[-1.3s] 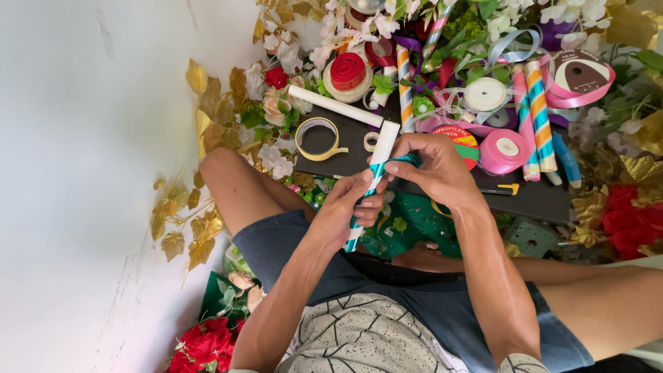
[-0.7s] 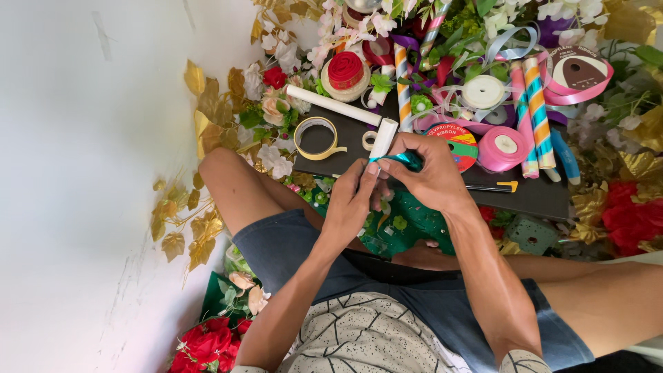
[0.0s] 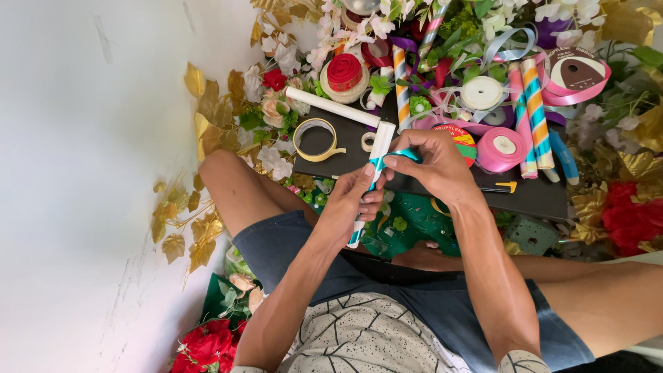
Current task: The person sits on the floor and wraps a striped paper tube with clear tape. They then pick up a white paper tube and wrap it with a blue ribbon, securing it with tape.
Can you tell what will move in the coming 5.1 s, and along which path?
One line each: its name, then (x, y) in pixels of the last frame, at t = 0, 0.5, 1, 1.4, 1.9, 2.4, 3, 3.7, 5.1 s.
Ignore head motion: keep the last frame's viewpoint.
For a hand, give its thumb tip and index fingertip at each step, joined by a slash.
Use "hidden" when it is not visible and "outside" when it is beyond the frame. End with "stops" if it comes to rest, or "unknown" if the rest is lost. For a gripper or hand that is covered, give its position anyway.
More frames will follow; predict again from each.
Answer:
right hand: (380, 162)/(391, 169) (380, 162)/(393, 168) (372, 160)/(380, 168) (379, 161)/(390, 168) (363, 169)/(378, 174) (374, 162)/(380, 167) (381, 159)/(394, 164) (376, 156)/(384, 162) (383, 152)/(387, 159)

